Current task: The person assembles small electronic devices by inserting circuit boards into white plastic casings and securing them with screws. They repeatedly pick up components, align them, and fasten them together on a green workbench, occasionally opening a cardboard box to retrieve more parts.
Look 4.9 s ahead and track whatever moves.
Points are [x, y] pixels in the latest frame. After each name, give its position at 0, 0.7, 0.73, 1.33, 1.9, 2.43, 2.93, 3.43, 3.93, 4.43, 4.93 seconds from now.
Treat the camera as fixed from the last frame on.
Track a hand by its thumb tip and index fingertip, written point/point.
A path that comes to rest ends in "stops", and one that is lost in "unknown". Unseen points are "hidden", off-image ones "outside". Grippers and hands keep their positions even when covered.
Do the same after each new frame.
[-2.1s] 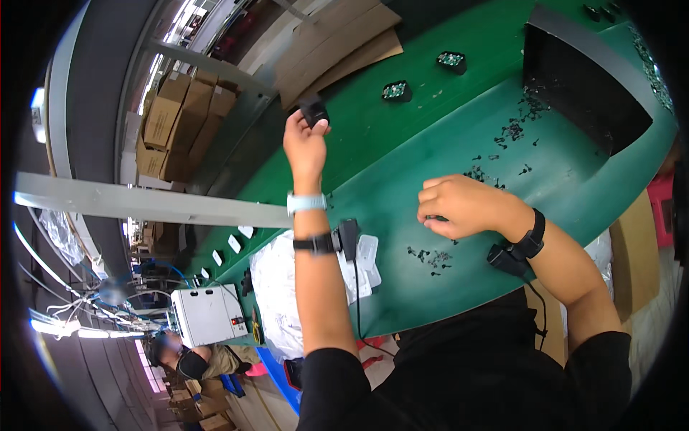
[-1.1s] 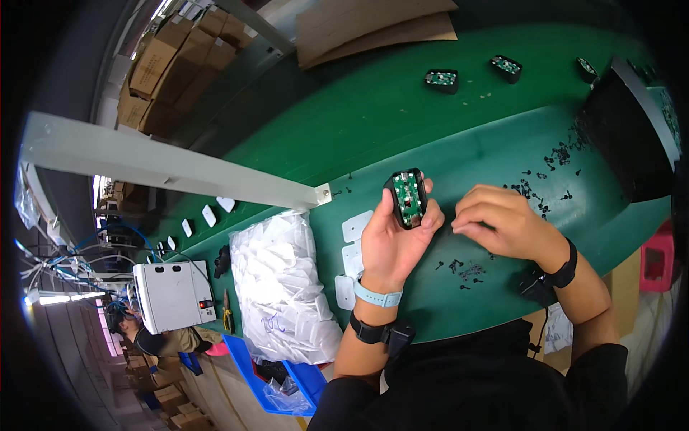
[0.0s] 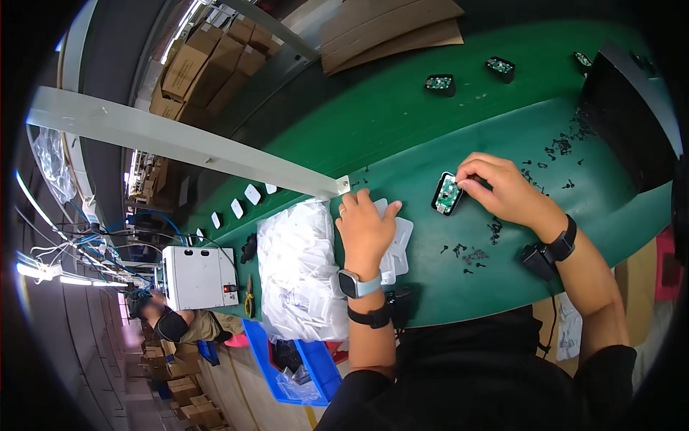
black housing with circuit board: [447, 193] hidden hidden hidden hidden hidden [450, 192] [435, 193] [435, 187] [448, 187] [398, 160]
white plastic cover: [379, 208] [446, 183] [446, 183] [449, 182] [443, 191] [433, 189] [482, 159] [480, 181] [466, 184] [461, 184] [399, 155]
small black plastic pin: hidden [456, 184] [456, 185] [453, 185] [446, 192] [445, 183] [490, 151] [484, 177] [466, 181] hidden hidden
left hand: [396, 204]/[369, 192] [423, 195]/[437, 158] [424, 195]/[438, 158] [434, 203]/[440, 172] [447, 198]/[434, 181] [436, 184]/[449, 183] [449, 193]/[424, 175] [453, 200]/[437, 170] [433, 192]/[430, 171] [451, 198]/[441, 174] [401, 173]/[393, 164]
right hand: [464, 185]/[465, 180] [462, 187]/[470, 180] [462, 186]/[471, 180] [462, 188]/[467, 182] [457, 190]/[458, 171] [454, 207]/[440, 154] [508, 154]/[475, 131] [504, 177]/[463, 158] [470, 194]/[455, 160] [462, 202]/[453, 163] [413, 171]/[411, 161]

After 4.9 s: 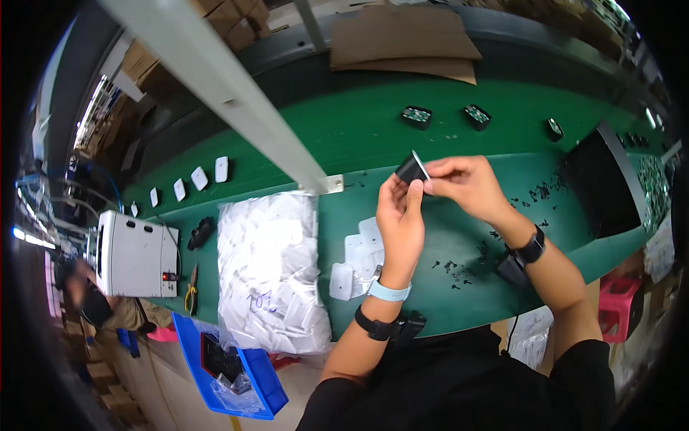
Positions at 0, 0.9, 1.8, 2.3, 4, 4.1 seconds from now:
white plastic cover: [421, 166] [378, 141] stops
white plastic cover: [369, 230] [372, 218] [445, 186] [447, 199] [456, 208] [456, 208]
left hand: [417, 183]/[404, 173] [373, 232]/[362, 224] [442, 197]/[431, 158] [448, 208]/[441, 172] [455, 209]/[450, 186] [455, 208]/[450, 186]
right hand: [428, 184]/[426, 174] [445, 262]/[443, 258] [465, 209]/[472, 205] [466, 210]/[475, 204] [469, 213]/[470, 199] [469, 213]/[471, 199]

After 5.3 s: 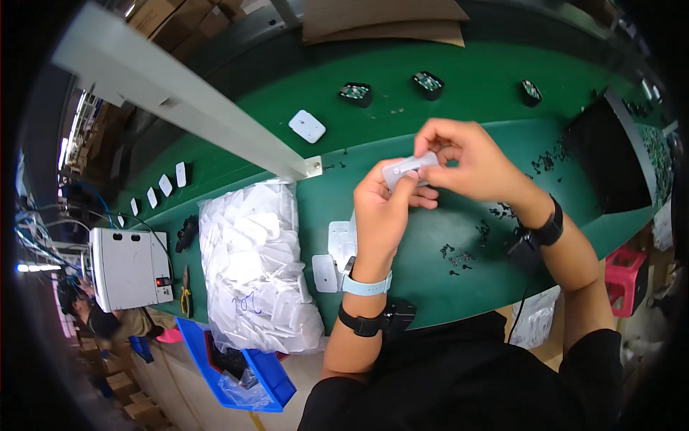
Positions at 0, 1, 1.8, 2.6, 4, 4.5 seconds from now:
black housing with circuit board: [355, 94] [453, 141] [446, 190] [456, 206] [472, 172] [457, 179]
white plastic cover: [410, 169] [384, 164] [382, 162] [424, 188] [447, 172] [456, 171]
small black plastic pin: [416, 170] [382, 159] hidden hidden [437, 170] hidden
left hand: [411, 170]/[417, 166] [374, 164]/[378, 157] [379, 184]/[374, 166] [405, 187]/[414, 174] [432, 177]/[435, 152] [449, 198]/[438, 163]
right hand: [423, 174]/[419, 158] [458, 136]/[449, 120] [436, 212]/[425, 173] [455, 220]/[435, 188] [475, 172]/[468, 152] [463, 185]/[460, 158]

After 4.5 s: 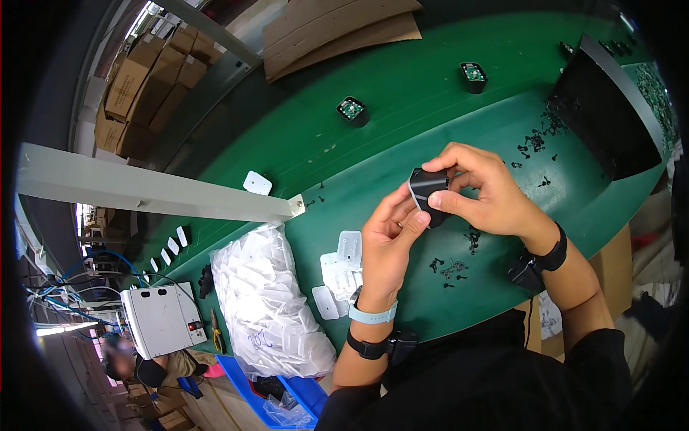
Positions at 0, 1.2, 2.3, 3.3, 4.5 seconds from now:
white plastic cover: [415, 192] [376, 122] stops
white plastic cover: [350, 247] [351, 224] [393, 213] [416, 215] [417, 197]
small black plastic pin: hidden hidden [439, 240] [424, 210] hidden
left hand: [426, 214]/[410, 178] [368, 225]/[342, 209] [387, 214]/[380, 166] [407, 203]/[404, 210] [426, 196]/[412, 184]
right hand: [435, 200]/[427, 171] [438, 237]/[434, 233] [450, 238]/[450, 231] [438, 211]/[443, 205] [436, 192]/[442, 188]

